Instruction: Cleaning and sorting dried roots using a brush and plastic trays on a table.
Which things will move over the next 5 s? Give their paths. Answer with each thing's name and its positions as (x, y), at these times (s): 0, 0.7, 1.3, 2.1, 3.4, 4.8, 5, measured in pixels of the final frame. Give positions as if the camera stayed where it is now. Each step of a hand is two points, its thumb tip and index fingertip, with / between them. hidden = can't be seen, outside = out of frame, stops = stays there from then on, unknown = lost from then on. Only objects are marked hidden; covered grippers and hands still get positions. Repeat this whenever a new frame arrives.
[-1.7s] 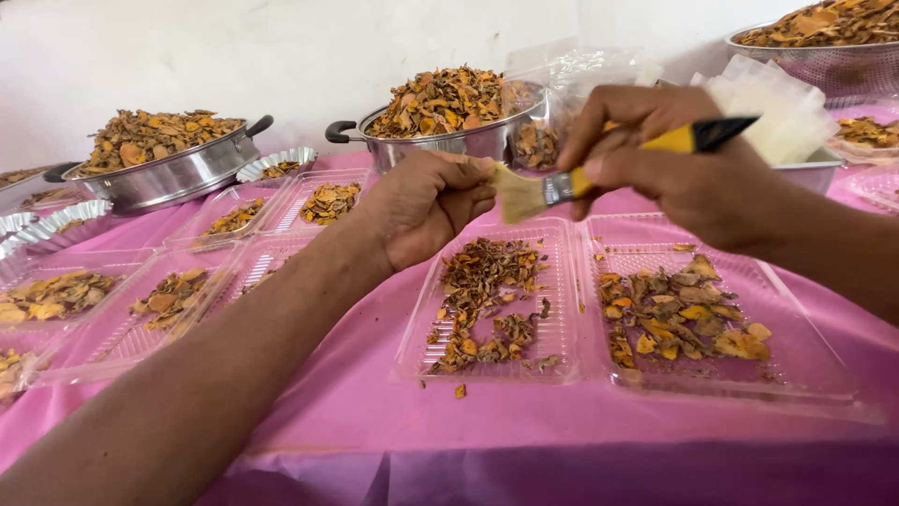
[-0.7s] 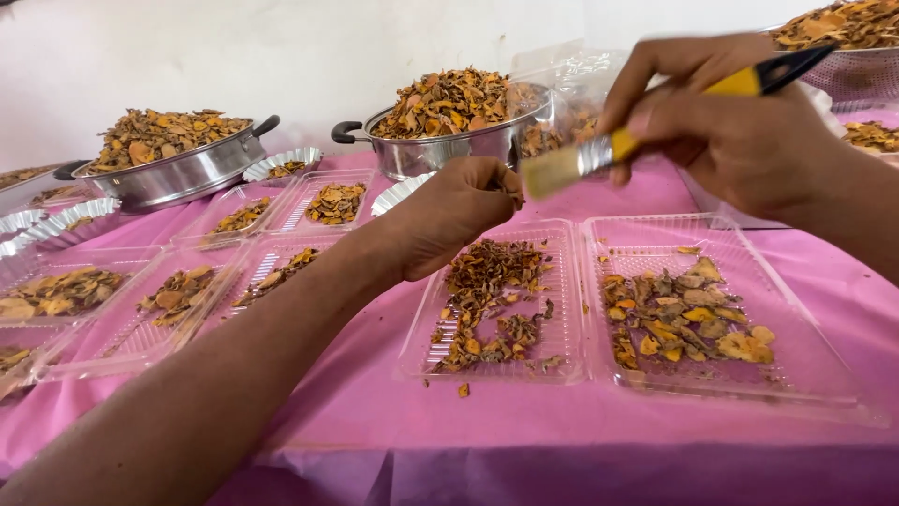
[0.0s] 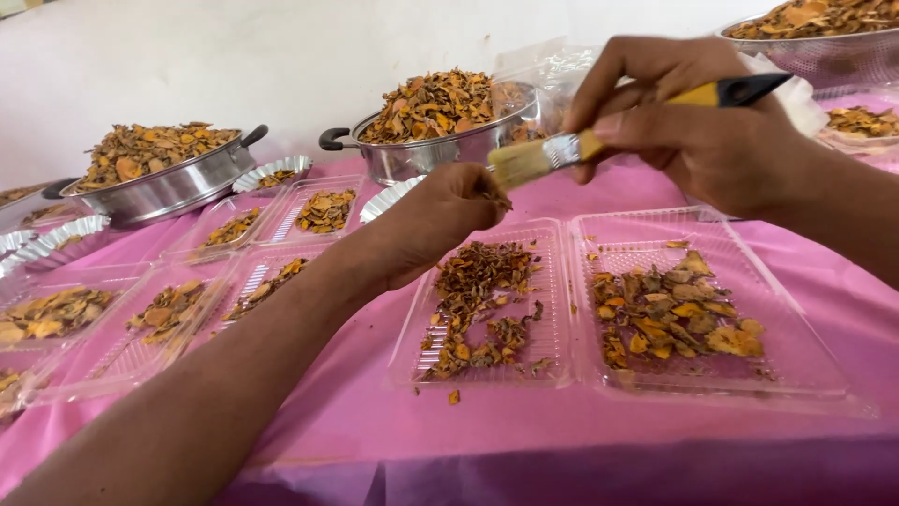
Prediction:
yellow and black paintbrush: (639, 126) (637, 130) (688, 74) (638, 136) (614, 143) (676, 85) (650, 107)
pinch of dried root slices: (499, 197) (473, 153) (539, 141) hidden hidden hidden hidden
pinch of dried root slices: hidden hidden hidden (496, 252) (478, 169) (594, 216) hidden
left hand: (497, 218)/(506, 211) (488, 159)/(495, 158) (559, 157)/(548, 180) (473, 245)/(475, 250) (483, 176)/(489, 166) (602, 189)/(612, 199) (547, 223)/(548, 218)
right hand: (598, 138)/(578, 126) (589, 143)/(570, 141) (639, 77)/(618, 85) (594, 140)/(583, 146) (576, 147)/(563, 145) (635, 90)/(623, 99) (610, 113)/(596, 122)

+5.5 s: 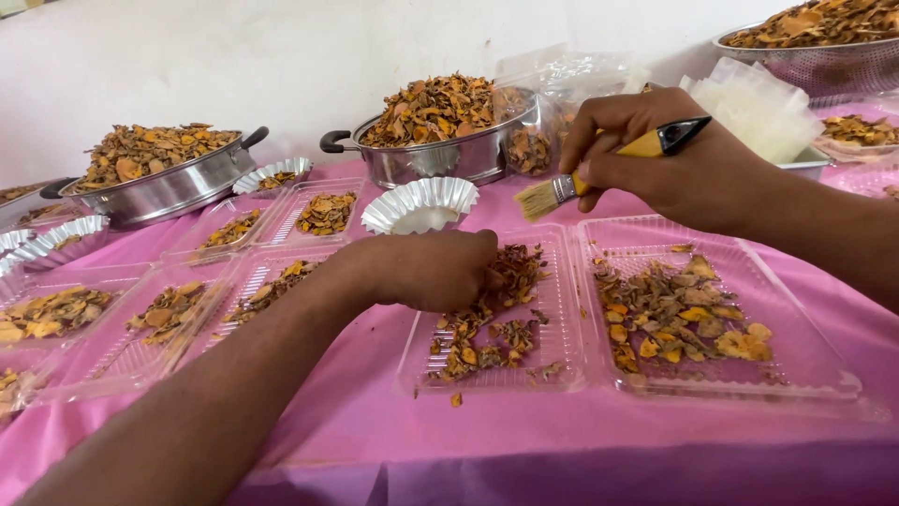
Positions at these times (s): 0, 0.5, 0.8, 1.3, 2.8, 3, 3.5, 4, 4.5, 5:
yellow and black paintbrush: (614, 166) (605, 190) (572, 233) (572, 237) (601, 184) (634, 134) (630, 146) (646, 134) (652, 113) (615, 181)
pinch of dried root slices: hidden (483, 285) (487, 279) (501, 287) (464, 181) (483, 185) (484, 182) (492, 181) (531, 192) hidden
left hand: (457, 288)/(471, 283) (477, 321)/(468, 279) (452, 287)/(465, 274) (499, 294)/(475, 307) (469, 189)/(490, 187) (483, 167)/(477, 185) (481, 170)/(493, 178) (488, 168)/(485, 183) (543, 210)/(535, 220) (490, 290)/(488, 282)
right hand: (577, 170)/(569, 186) (565, 204)/(556, 213) (536, 245)/(533, 251) (537, 245)/(543, 253) (562, 199)/(540, 192) (593, 138)/(570, 135) (584, 166)/(566, 151) (599, 157)/(583, 160) (614, 123)/(604, 126) (572, 195)/(565, 206)

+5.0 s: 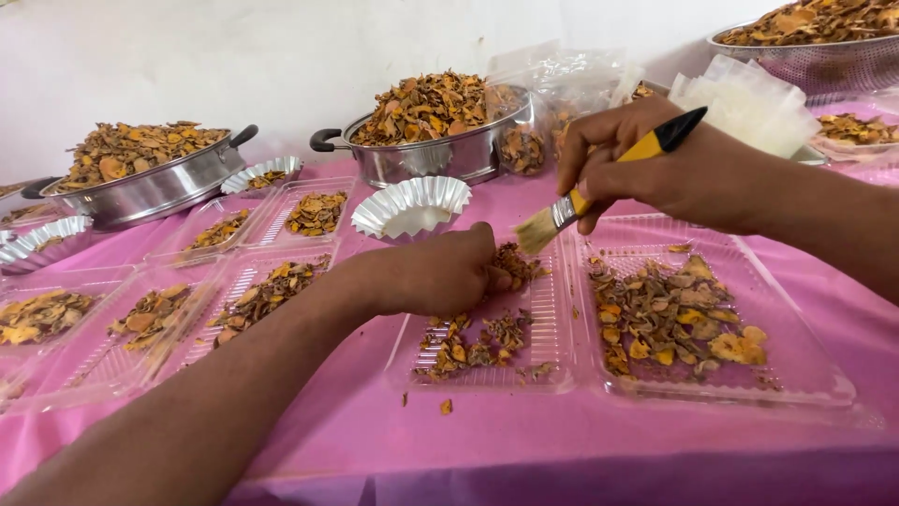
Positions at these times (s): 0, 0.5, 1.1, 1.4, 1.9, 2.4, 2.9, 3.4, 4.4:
yellow and black paintbrush: (612, 177) (606, 189) (609, 181) (643, 125) (605, 182) (630, 166) (611, 182) (624, 149) (647, 119)
pinch of dried root slices: (501, 263) (502, 270) (509, 270) (476, 234) (465, 217) (479, 219) (471, 213) (467, 215) (672, 262)
left hand: (484, 290)/(483, 282) (499, 284)/(467, 285) (495, 287)/(482, 281) (474, 215)/(457, 222) (456, 215)/(469, 206) (476, 211)/(489, 203) (469, 208)/(458, 202) (464, 206)/(466, 195) (716, 222)/(622, 226)
right hand: (567, 192)/(561, 203) (565, 199)/(559, 214) (565, 197)/(558, 207) (591, 143)/(577, 144) (551, 197)/(538, 195) (576, 176)/(559, 168) (570, 204)/(548, 207) (579, 164)/(554, 147) (605, 127)/(598, 143)

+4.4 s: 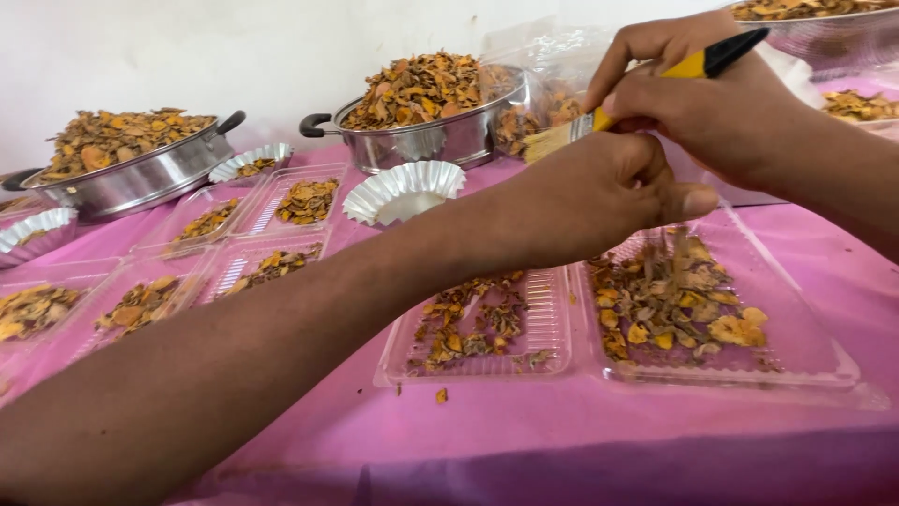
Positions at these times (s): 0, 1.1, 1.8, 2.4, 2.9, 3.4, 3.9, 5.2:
yellow and black paintbrush: (646, 93) (597, 219) (606, 204) (692, 114) (637, 150) (664, 115) (631, 115) (614, 147)
pinch of dried root slices: hidden (494, 266) (492, 263) (507, 234) (474, 196) (478, 214) (486, 223) hidden
left hand: (717, 200)/(620, 205) (514, 285)/(460, 302) (477, 282)/(472, 295) (503, 213)/(497, 259) (461, 188)/(482, 199) (468, 196)/(484, 216) (473, 200)/(486, 217) (516, 240)/(503, 226)
right hand: (602, 102)/(594, 119) (553, 234)/(541, 242) (566, 210)/(554, 211) (659, 113)/(623, 112) (592, 156)/(566, 167) (608, 130)/(588, 142) (590, 114)/(572, 126) (567, 168)/(558, 163)

